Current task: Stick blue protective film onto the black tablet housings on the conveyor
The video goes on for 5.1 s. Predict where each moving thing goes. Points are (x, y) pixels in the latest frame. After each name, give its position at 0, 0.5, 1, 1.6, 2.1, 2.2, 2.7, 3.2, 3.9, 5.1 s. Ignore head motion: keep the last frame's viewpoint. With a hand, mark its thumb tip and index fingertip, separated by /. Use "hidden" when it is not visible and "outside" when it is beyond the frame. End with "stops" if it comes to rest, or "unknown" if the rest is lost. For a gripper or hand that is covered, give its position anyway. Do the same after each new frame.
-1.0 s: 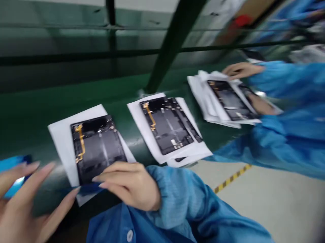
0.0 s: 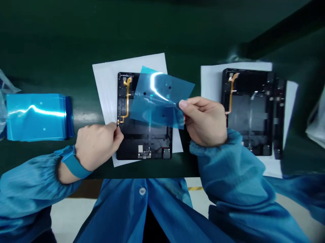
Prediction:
blue protective film: (160, 99) (160, 117) (160, 118) (160, 118) (160, 118) (160, 118) (160, 119) (158, 118) (157, 118) (140, 119)
left hand: (116, 129)/(109, 137) (125, 133)/(122, 135) (128, 139)/(128, 140) (128, 139)/(129, 140) (129, 139)/(129, 139) (129, 139)/(129, 139) (128, 139)/(129, 139) (128, 139)/(129, 139) (128, 139)/(129, 139) (128, 150)/(123, 101)
right hand: (180, 102)/(184, 107) (175, 114)/(181, 114) (171, 117)/(178, 114) (171, 116)/(178, 114) (172, 116)/(177, 115) (171, 117)/(177, 115) (170, 117)/(177, 115) (170, 115)/(176, 114) (169, 116)/(172, 110) (126, 144)/(127, 112)

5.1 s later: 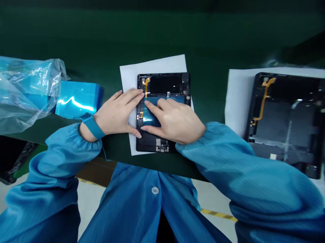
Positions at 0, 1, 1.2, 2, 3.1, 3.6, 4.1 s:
black tablet housing on white sheet: (162, 112) (162, 112) (158, 112) (143, 84) (142, 7) stops
blue protective film: (157, 112) (162, 114) (158, 112) (144, 88) (143, 6) stops
black tablet housing on white sheet: (287, 124) (287, 124) (287, 124) (287, 124) (264, 106) (278, 108) (156, 117)
left hand: (143, 138)/(145, 94) (139, 136)/(142, 92) (149, 99)/(144, 86) (119, 13)/outside (241, 111)/(217, 115) (266, 96)/(237, 97) unknown
right hand: (142, 131)/(146, 104) (173, 142)/(175, 121) (181, 131)/(179, 119) (188, 84)/(181, 86) (306, 108)/(313, 104) (316, 99)/(301, 99) (175, 108)/(180, 100)

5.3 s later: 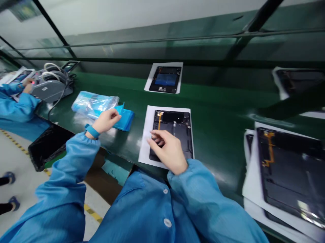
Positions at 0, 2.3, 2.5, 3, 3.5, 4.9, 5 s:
blue protective film: (119, 111) (169, 145) (179, 138) (187, 135) (190, 140) (189, 139) (188, 138)
left hand: (124, 118)/(119, 120) (153, 138)/(147, 140) (157, 130)/(153, 131) (162, 147)/(161, 141) (164, 149)/(162, 143) stops
right hand: (150, 138)/(150, 131) (181, 150)/(187, 153) (190, 137)/(197, 144) (197, 134)/(204, 138) (198, 139)/(204, 141) stops

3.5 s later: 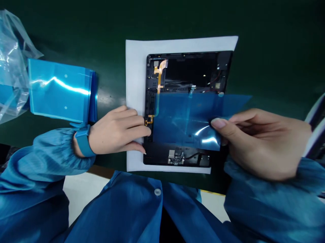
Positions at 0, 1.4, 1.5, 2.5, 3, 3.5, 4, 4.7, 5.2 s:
black tablet housing on white sheet: (185, 111) (185, 111) (185, 111) (185, 111) (185, 111) (185, 111) (185, 111) (185, 111) (162, 121)
blue protective film: (192, 119) (190, 119) (189, 119) (186, 120) (173, 120) (174, 120) (163, 115) (166, 119) (160, 113)
left hand: (150, 152)/(145, 134) (148, 153)/(146, 133) (148, 152)/(146, 133) (148, 152)/(146, 133) (143, 137)/(145, 127) (155, 119)/(180, 105) (141, 144)/(145, 85) (139, 147)/(142, 83) (143, 62)/(137, 49)
right hand: (208, 121)/(216, 122) (206, 121)/(216, 122) (206, 120)/(215, 122) (204, 121)/(213, 124) (204, 120)/(215, 106) (207, 122)/(200, 114) (140, 142)/(146, 108) (172, 135)/(183, 103) (203, 140)/(200, 124)

